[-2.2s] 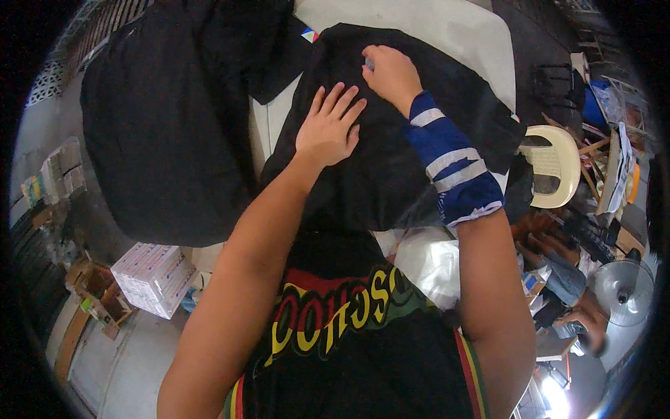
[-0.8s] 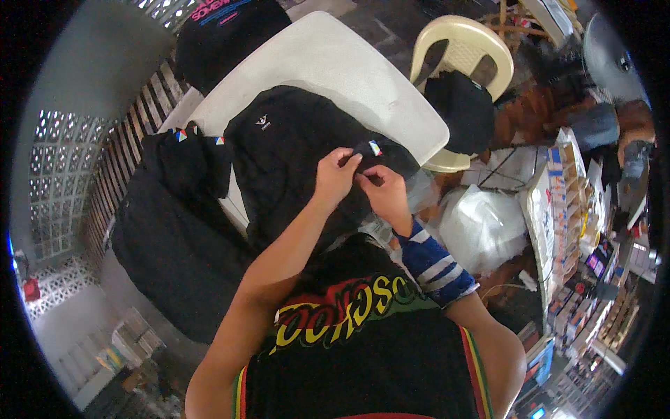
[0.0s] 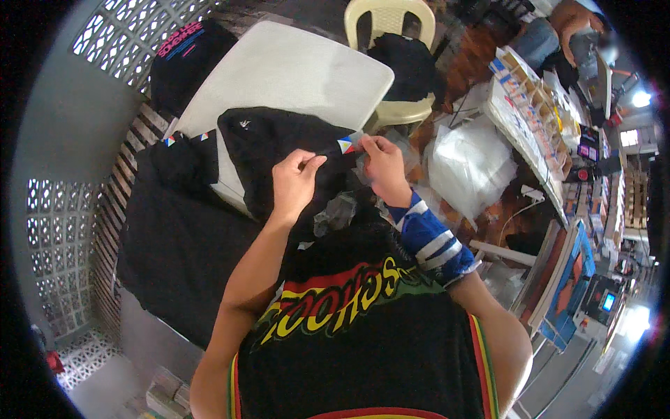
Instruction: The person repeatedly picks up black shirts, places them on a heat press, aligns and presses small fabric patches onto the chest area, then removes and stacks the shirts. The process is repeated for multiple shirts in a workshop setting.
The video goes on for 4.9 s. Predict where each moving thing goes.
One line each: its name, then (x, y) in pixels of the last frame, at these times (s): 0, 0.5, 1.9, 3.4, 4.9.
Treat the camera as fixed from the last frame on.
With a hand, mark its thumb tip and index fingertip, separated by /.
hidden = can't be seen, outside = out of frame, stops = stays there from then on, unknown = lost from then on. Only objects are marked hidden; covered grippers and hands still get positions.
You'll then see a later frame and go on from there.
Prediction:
black T-shirt with logo and flag patch: (288, 157) (310, 170) (448, 303) (531, 343) (509, 343)
left hand: (321, 158)/(314, 159) (303, 158)/(297, 163) (466, 329)/(466, 323) (568, 360)/(568, 355) (579, 324)/(586, 314)
right hand: (364, 139)/(358, 148) (456, 181)/(459, 181) (444, 307)/(446, 304) (516, 400)/(518, 398) (501, 380)/(501, 388)

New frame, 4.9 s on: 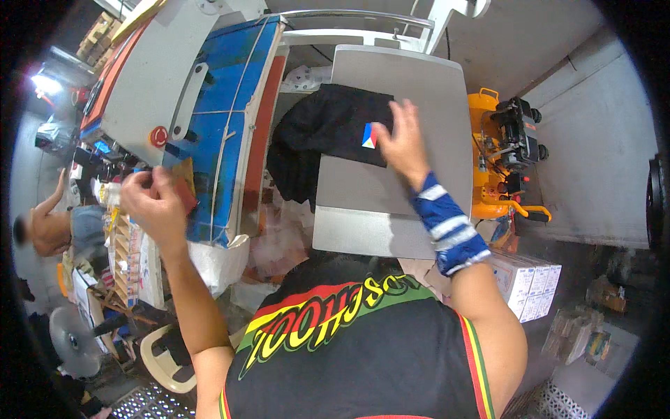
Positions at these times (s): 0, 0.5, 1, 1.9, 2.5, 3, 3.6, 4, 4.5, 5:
black T-shirt with logo and flag patch: (322, 131) (321, 148) stops
black T-shirt with flag patch: hidden hidden (146, 161) (190, 133) (131, 272) (200, 387) (250, 408) (255, 406) (262, 403) (262, 403)
plain black T-shirt: (174, 348) (174, 348) (174, 348) (174, 348) (174, 348) (174, 348) (174, 348) (174, 348) (186, 345) (192, 331)
blue and white heat press head: (188, 115) (202, 118) (354, 97) (426, 97) (407, 159) stops
left hand: (160, 165)/(145, 172) (186, 165)/(162, 171) (207, 238)/(200, 226) (158, 142)/(162, 130) (155, 275)/(127, 267) (242, 417)/outside (242, 398)/(243, 406) (242, 395)/(239, 402) (195, 350)/(202, 353) (190, 352)/(199, 351)
right hand: (374, 129)/(393, 104) (410, 177)/(409, 174) (359, 145)/(431, 122) (508, 156)/(537, 163) (105, 279)/(99, 280) (136, 332)/(145, 340) (196, 373)/(196, 377) (229, 263)/(230, 256) (245, 292)/(250, 285) (175, 301)/(192, 318)

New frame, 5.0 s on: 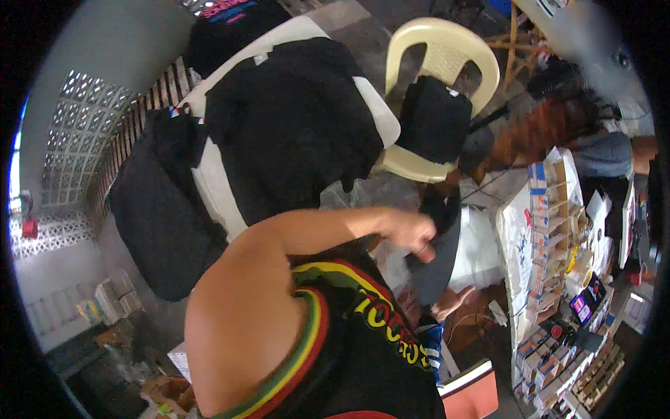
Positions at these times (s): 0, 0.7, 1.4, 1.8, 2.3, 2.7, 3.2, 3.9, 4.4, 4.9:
black T-shirt with flag patch: (288, 131) (293, 120) (331, 115) hidden hidden hidden hidden hidden hidden hidden
plain black T-shirt: (438, 249) (412, 277) (455, 266) (370, 320) (366, 347) (415, 369) (448, 391) (459, 416) (460, 417) (441, 385)
left hand: (425, 263)/(414, 249) (291, 73)/(272, 62) (408, 322)/(418, 317) (389, 328)/(402, 317) (388, 352)/(381, 347) (416, 347)/(421, 350) (459, 364)/(449, 373) (533, 381)/(532, 387) (529, 405)/(531, 403) (500, 361)/(482, 362)
right hand: (469, 282)/(442, 265) (422, 291)/(428, 285) (401, 344)/(434, 348) (354, 345)/(350, 343) (382, 341)/(382, 342) (422, 391)/(426, 389) outside outside outside outside/(406, 411)

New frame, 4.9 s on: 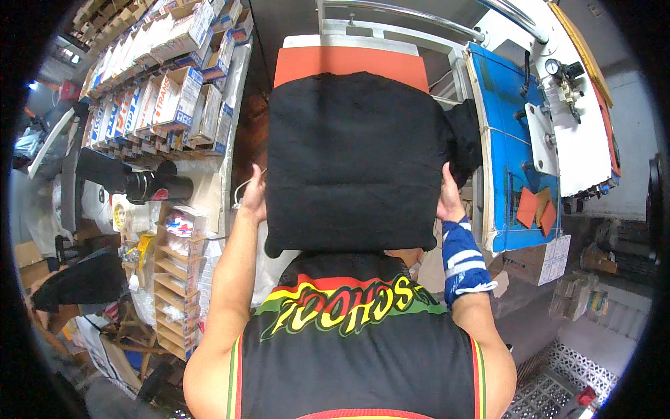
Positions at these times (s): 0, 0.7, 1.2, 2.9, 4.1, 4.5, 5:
plain black T-shirt: (354, 166) (352, 183) (352, 182) (351, 168) (350, 181) (352, 180) (349, 185)
left hand: (255, 163)/(283, 167) (229, 199)/(225, 207) (267, 138)/(263, 124) (231, 86)/(227, 81) (240, 210)/(238, 213) (342, 142)/(332, 115) (258, 175)/(281, 194)
right hand: (446, 162)/(420, 165) (457, 203)/(476, 199) (445, 148)/(448, 135) (480, 96)/(481, 97) (450, 208)/(455, 210) (368, 140)/(382, 115) (440, 187)/(420, 196)

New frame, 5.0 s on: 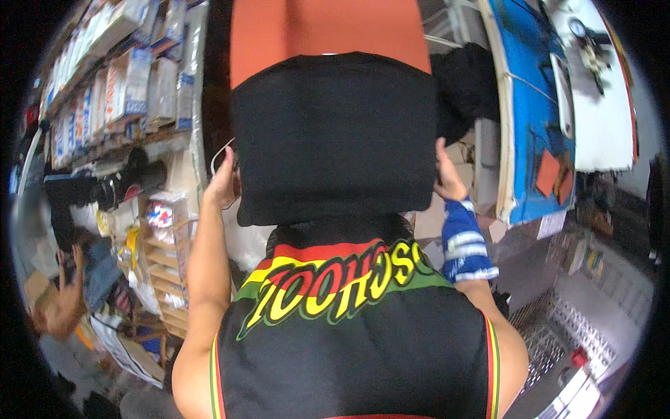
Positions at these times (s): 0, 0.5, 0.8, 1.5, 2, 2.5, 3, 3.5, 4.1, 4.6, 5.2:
small logo transfer patch: hidden hidden hidden hidden hidden hidden hidden hidden hidden (146, 227) (337, 186)
left hand: (230, 144)/(260, 159) (190, 127)/(197, 127) (203, 123)/(206, 128) (213, 122)/(205, 137) (212, 125)/(200, 133) (294, 90)/(290, 69) (295, 93)/(284, 62) (238, 147)/(233, 138) (162, 221)/(163, 219) (146, 225)/(147, 226) (326, 179)/(328, 179)
right hand: (439, 138)/(416, 148) (464, 120)/(462, 126) (472, 114)/(467, 123) (460, 114)/(456, 126) (440, 118)/(441, 138) (353, 89)/(372, 59) (356, 93)/(372, 61) (368, 80)/(378, 52) (386, 123)/(383, 106) (391, 144)/(389, 131) (345, 181)/(345, 182)

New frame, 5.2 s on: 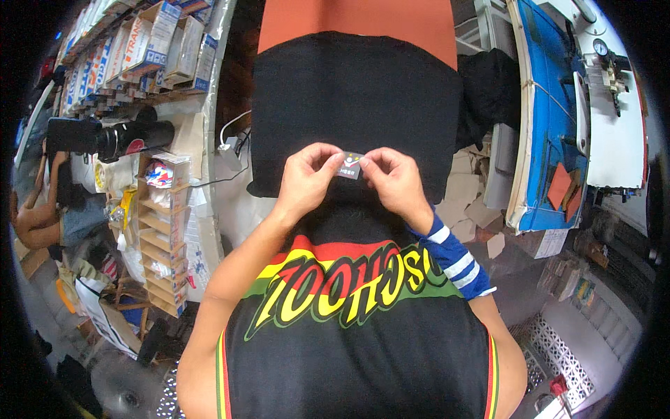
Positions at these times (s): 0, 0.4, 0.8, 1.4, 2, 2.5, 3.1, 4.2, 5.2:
small logo transfer patch: (351, 166) (359, 133) (362, 119) (362, 74) (361, 70) (361, 71) (361, 71) (359, 62) (359, 62)
left hand: (340, 156)/(342, 157) (332, 87)/(330, 82) (315, 37)/(308, 34) (349, 95)/(354, 72) (349, 93)/(355, 69) (349, 93)/(354, 69) (343, 86)/(354, 68) (257, 88)/(273, 89) (229, 83)/(225, 81)
right hand: (360, 161)/(360, 163) (369, 129)/(372, 134) (370, 113)/(375, 117) (380, 69)/(384, 63) (366, 96)/(372, 72) unknown

